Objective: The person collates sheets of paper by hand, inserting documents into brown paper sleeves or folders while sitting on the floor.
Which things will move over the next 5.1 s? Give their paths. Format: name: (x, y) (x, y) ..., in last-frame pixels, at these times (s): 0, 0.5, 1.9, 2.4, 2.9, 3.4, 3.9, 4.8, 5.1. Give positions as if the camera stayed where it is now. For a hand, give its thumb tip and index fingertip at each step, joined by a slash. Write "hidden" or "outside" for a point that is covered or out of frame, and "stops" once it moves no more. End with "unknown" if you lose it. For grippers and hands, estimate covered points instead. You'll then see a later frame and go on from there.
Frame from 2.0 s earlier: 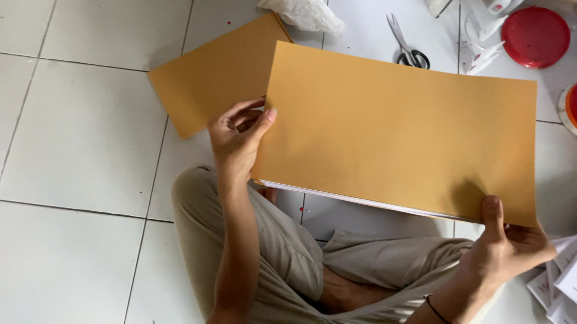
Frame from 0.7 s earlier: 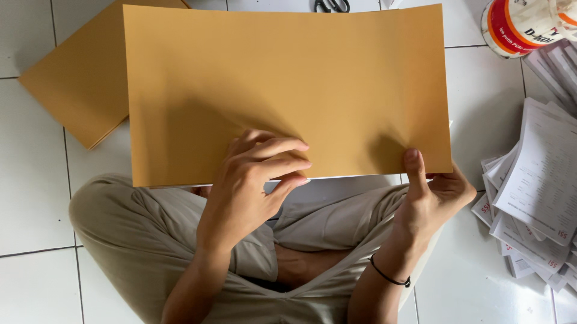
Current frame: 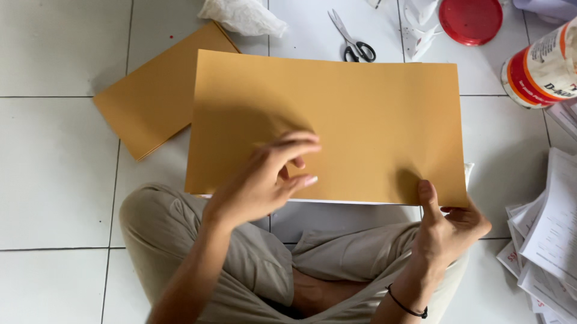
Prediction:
orange-brown paper sheet: (326, 131) (329, 132) (325, 137) (304, 137) (287, 140) (284, 138) (283, 136) (308, 133) (317, 132)
left hand: (314, 184)/(322, 155) (300, 86)/(297, 66) (297, 84)/(288, 62) (218, 124)/(198, 90) (197, 135)/(191, 123) (202, 138)/(194, 122) (200, 139)/(191, 121) (277, 198)/(277, 197) (303, 84)/(313, 79)
right hand: (425, 186)/(428, 198) (415, 181)/(424, 197) (488, 211)/(531, 207) (310, 147)/(328, 105) stops

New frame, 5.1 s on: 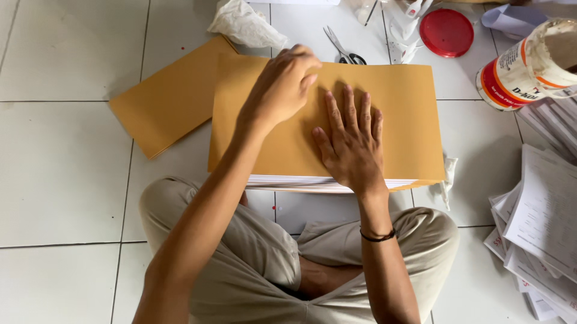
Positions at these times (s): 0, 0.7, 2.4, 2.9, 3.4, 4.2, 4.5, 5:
orange-brown paper sheet: (325, 119) (332, 121) (392, 110) stops
document bundle with brown backing: hidden hidden hidden outside outside (347, 92) (344, 92) (346, 103)
left hand: (310, 82)/(319, 78) (328, 71)/(319, 75) (469, 292)/(477, 228) (473, 270)/(474, 250) (396, 196)/(372, 180) (237, 88)/(211, 58) (250, 109)/(213, 66) (250, 131)/(230, 105)
right hand: (318, 135)/(331, 98) (348, 136)/(369, 102) unknown

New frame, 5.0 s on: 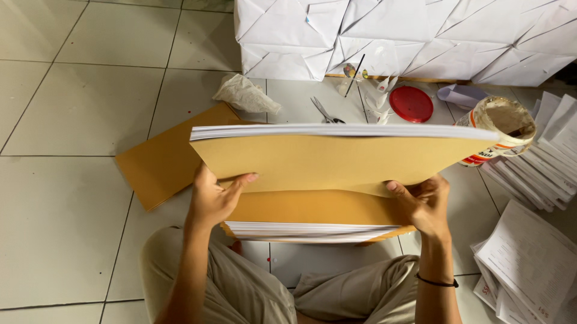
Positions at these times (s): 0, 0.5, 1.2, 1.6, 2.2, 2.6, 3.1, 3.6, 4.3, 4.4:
document bundle with brown backing: (334, 159) (320, 164) (315, 171) (317, 171) (316, 170) (308, 170) (297, 171) (297, 172) (305, 173) (305, 171)
left hand: (254, 181)/(239, 160) (258, 155)/(248, 151) (248, 146)/(236, 119) (246, 139)/(244, 125) stops
right hand: (393, 188)/(402, 174) (392, 188)/(388, 171) (385, 196)/(392, 173) (387, 198)/(394, 173) (388, 197)/(393, 173) (290, 235)/(295, 205) (250, 227)/(251, 205) (247, 230)/(250, 204) (384, 234)/(395, 215) (383, 231)/(394, 213)

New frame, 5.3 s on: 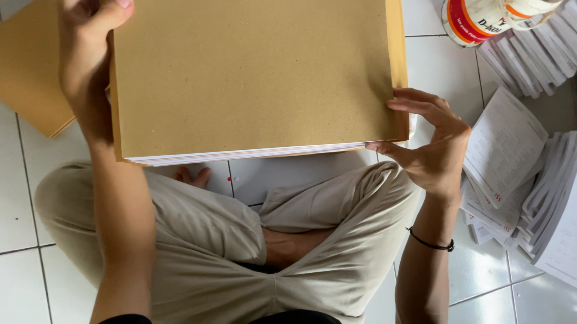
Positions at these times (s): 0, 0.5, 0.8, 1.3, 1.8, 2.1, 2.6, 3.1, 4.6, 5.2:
document bundle with brown backing: (255, 63) (265, 64) (266, 65) (273, 66) (267, 62) (274, 67) (290, 72) stops
orange-brown paper sheet: (34, 67) (34, 67) (34, 67) (34, 67) (34, 67) (34, 67) (34, 67) (34, 67) (9, 44) (13, 50)
left hand: (129, 8)/outside (135, 10)/(118, 12) (136, 7)/(117, 10) (135, 5)/(116, 10) (127, 3)/(113, 2) outside (110, 53)/(142, 56) (62, 118)/(52, 111) (53, 135)/(78, 122) (64, 139)/(101, 128)
right hand: (366, 150)/(392, 108) (368, 149)/(394, 109) (365, 147)/(393, 109) (340, 153)/(375, 122) (248, 158)/(259, 136) (239, 179)/(244, 116) (263, 232)/(271, 211) (63, 226)/(47, 193) (46, 194)/(51, 168) (51, 190)/(51, 164)

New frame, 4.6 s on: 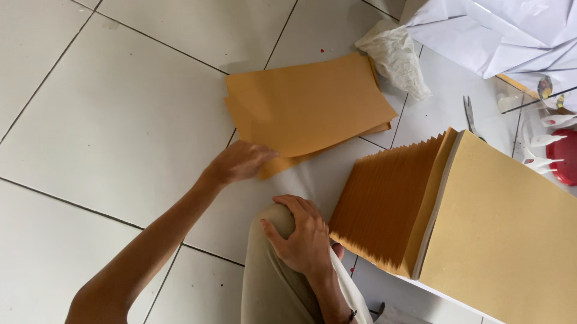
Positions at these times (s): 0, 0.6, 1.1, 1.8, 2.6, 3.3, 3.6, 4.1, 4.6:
orange-brown paper sheet: (307, 106) (310, 113) (313, 113) (313, 111) (316, 109) (424, 271) outside outside outside
left hand: (254, 161)/(278, 161) (265, 170)/(291, 174) (266, 176)/(291, 174) (270, 179)/(289, 174) (263, 167)/(287, 165) (328, 282)/(325, 260) outside/(387, 306) outside/(394, 294) outside
right hand: (267, 228)/(276, 205) (274, 227)/(281, 205) (276, 228)/(283, 205) (276, 227)/(284, 204) (278, 224)/(286, 203) (305, 283)/(333, 262) (334, 323)/(361, 294) outside/(369, 291) (315, 263)/(326, 294)

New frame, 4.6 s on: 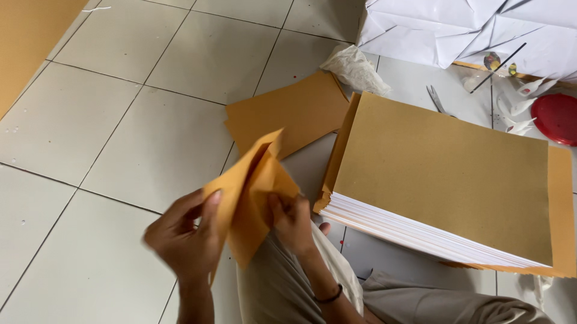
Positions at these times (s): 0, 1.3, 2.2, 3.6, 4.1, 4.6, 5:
orange-brown paper sheet: (233, 189) (221, 183) (471, 197) (448, 166) (451, 167) (450, 162) (452, 169)
orange-brown paper sheet: (261, 202) (278, 118) stops
left hand: (216, 198)/(212, 203) (89, 245)/(95, 232) (445, 27)/(391, 47) (350, 168)/(341, 142) (352, 168)/(341, 142) (355, 163)/(342, 144) (353, 169)/(342, 144)
right hand: (271, 199)/(281, 221) (285, 241)/(321, 197) (531, 260)/(531, 239) unknown

